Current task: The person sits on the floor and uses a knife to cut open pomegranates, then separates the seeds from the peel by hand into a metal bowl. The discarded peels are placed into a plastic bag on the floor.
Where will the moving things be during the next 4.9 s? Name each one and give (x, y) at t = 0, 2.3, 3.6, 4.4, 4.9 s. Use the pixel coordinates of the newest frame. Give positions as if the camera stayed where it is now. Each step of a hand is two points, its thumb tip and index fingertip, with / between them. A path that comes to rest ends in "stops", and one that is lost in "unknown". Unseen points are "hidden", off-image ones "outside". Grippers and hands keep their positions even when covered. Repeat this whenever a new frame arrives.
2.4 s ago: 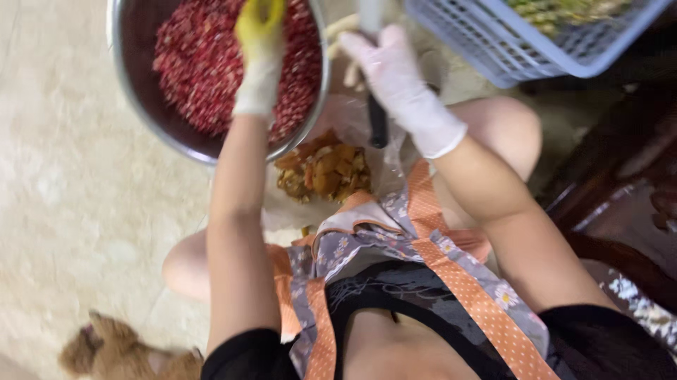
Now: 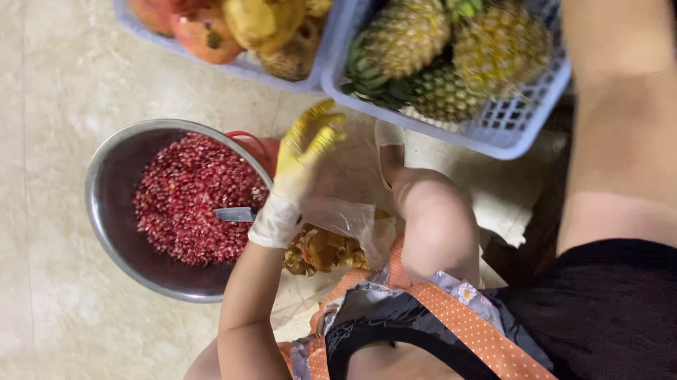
black-handled knife: (237, 214) hidden (237, 279) (229, 262) (222, 272)
yellow-orange pomegranate: hidden (169, 277) (172, 277) (184, 273) (182, 270)
left hand: (332, 129)/(331, 101) (151, 305)/(159, 265) (201, 275)/(144, 282) (144, 302)/(183, 254) (163, 296)/(178, 256)
right hand: (423, 14)/outside (202, 225)/(193, 216) (185, 300)/(184, 256) (215, 279)/(195, 254) (207, 291)/(180, 260)

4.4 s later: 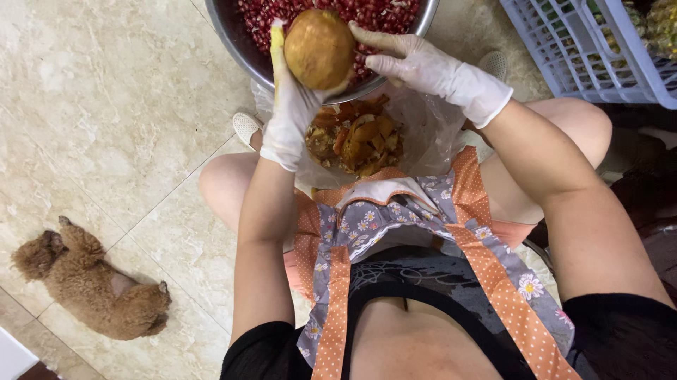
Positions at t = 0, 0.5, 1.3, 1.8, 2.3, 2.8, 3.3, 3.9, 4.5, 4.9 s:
black-handled knife: (381, 68) (379, 68) (375, 70) (377, 58) (374, 65) (387, 93) (367, 62) (394, 75) (399, 71) (403, 71)
yellow-orange pomegranate: (319, 49) (318, 44) (318, 47) (324, 56) (328, 62) (326, 59) (321, 58) (332, 51) (272, 41) (272, 41)
pomegranate top cap: hidden hidden hidden hidden hidden (328, 23) (338, 37) (349, 7) (345, 10) (355, 25)
left hand: (273, 40)/(318, 32) (294, 50)/(310, 31) (309, 49)/(299, 26) (282, 42)/(318, 38) (285, 40)/(336, 38) (290, 48)/(320, 39) (306, 51)/(311, 20) (331, 41)/(313, 15) (332, 3)/outside outside
right hand: (368, 70)/(354, 32) (364, 71)/(349, 19) (361, 74)/(355, 19) (367, 69)/(349, 32) (369, 76)/(350, 32) (352, 46)/(339, 18) (362, 68)/(344, 23) (362, 22)/(348, 13) (358, 18)/(350, 36) (374, 12)/(358, 10)

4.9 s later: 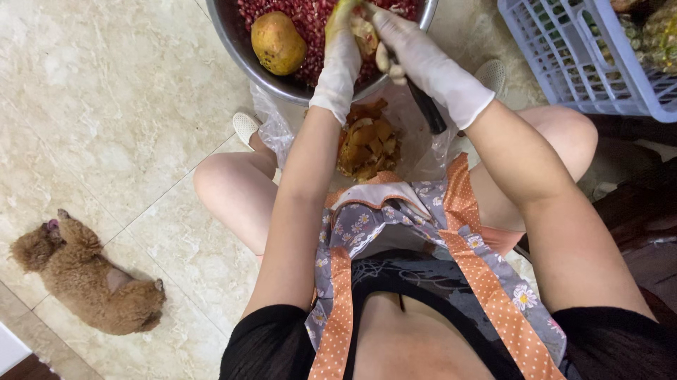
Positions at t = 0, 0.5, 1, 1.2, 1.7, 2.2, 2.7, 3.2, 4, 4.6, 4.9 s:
black-handled knife: (407, 76) (403, 69) (401, 61) (403, 58) (409, 58) (401, 69) (403, 67) (397, 75) (414, 73) (393, 94) (394, 98)
yellow-orange pomegranate: (278, 43) (278, 43) (278, 43) (278, 43) (278, 43) (278, 43) (278, 43) (278, 43) (280, 35) (322, 30) (318, 36)
pomegranate top cap: (361, 30) (366, 23) (357, 18) (360, 17) (363, 15) (352, 21) (331, 24) (332, 32) hidden hidden hidden
left hand: (347, 1)/outside (346, 2)/(369, 7) (336, 4)/outside (338, 6)/outside (341, 2)/outside (341, 10)/(340, 3) (317, 8)/(313, 3) (314, 18)/(312, 14) (311, 40)/(251, 6) (317, 38)/(307, 6) (318, 21)/outside
right hand: (380, 17)/(364, 14) outside/(376, 34) outside/(381, 34) outside/(384, 31) outside/(392, 19) (377, 13)/(364, 0) (379, 4)/(365, 13) (362, 16)/(356, 2) (396, 18)/outside (363, 42)/(369, 92) (361, 64)/(348, 29)

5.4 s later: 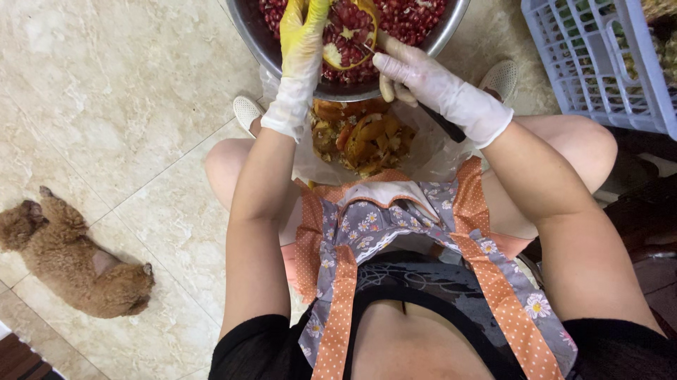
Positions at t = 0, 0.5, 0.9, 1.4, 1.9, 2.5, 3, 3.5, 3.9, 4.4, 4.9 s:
black-handled knife: (410, 95) (411, 94) (413, 80) (412, 69) (403, 91) (398, 53) (402, 70) (407, 88) (406, 88) (392, 49) (409, 100)
yellow-orange pomegranate: (343, 32) (343, 30) (346, 35) (347, 23) (336, 10) (340, 11) (341, 10) (337, 9) (343, 6) (345, 23) (337, 13)
left hand: outside (340, 5)/outside (316, 3)/outside (313, 1)/outside outside outside outside (329, 3)/outside (345, 6)/outside outside/(353, 7) (325, 1)/outside
right hand: (376, 61)/(361, 33) (376, 62)/(369, 12) (380, 71)/(380, 7) (383, 45)/(395, 6) (373, 53)/(351, 28) (373, 67)/(378, 3) (375, 55)/(375, 10) (381, 43)/(369, 1) (374, 48)/outside (378, 57)/(375, 1) (371, 62)/(364, 20)

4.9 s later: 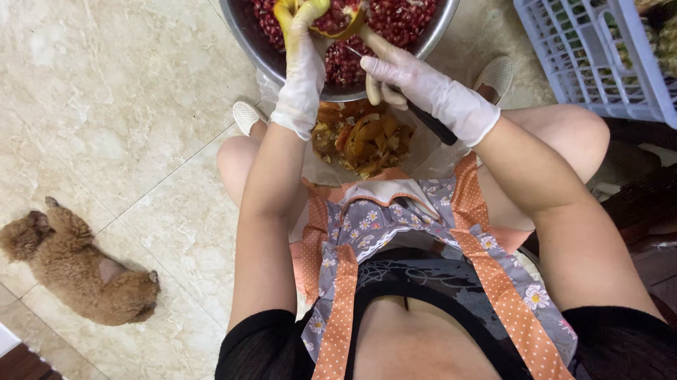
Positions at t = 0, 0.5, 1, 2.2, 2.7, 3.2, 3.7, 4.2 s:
black-handled knife: (402, 97) (404, 92) (383, 63) hidden (405, 97) (389, 62) (405, 65) (412, 54)
yellow-orange pomegranate: (328, 15) (331, 18) (331, 25) (319, 37) (328, 31) (329, 30) (348, 14) (348, 17)
left hand: (317, 4)/outside (329, 10)/outside (333, 17)/outside (305, 25)/outside (335, 31)/outside (300, 9)/(328, 8) (351, 7)/outside (329, 9)/outside
right hand: (362, 61)/(355, 21) (366, 56)/(365, 15) (367, 71)/(364, 9) (380, 133)/(359, 113) (366, 61)/(357, 25) (367, 60)/(367, 5) (363, 3)/outside outside/(380, 2)

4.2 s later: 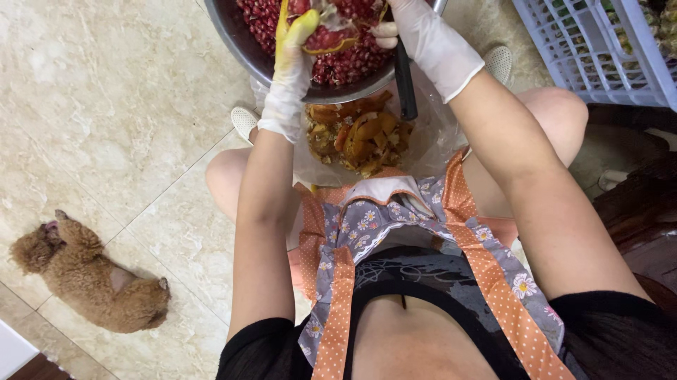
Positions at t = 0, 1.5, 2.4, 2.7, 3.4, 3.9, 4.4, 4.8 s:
black-handled knife: (402, 57) (380, 80) (345, 42) (368, 67) (388, 64) (342, 52) (398, 20) (343, 28)
yellow-orange pomegranate: (334, 23) (317, 29) (289, 9) (318, 21) (323, 25) (314, 33) (298, 29) (308, 19)
left hand: (314, 18)/outside (300, 16)/(312, 11) (252, 6)/(295, 4) (315, 10)/outside (308, 30)/(299, 5) (299, 10)/outside outside (274, 8)/outside
right hand: outside/(366, 6) (343, 13)/(342, 11) (331, 39)/outside outside/(329, 21) outside/(354, 13) (332, 78)/(332, 8) (382, 33)/(373, 12) (352, 52)/outside

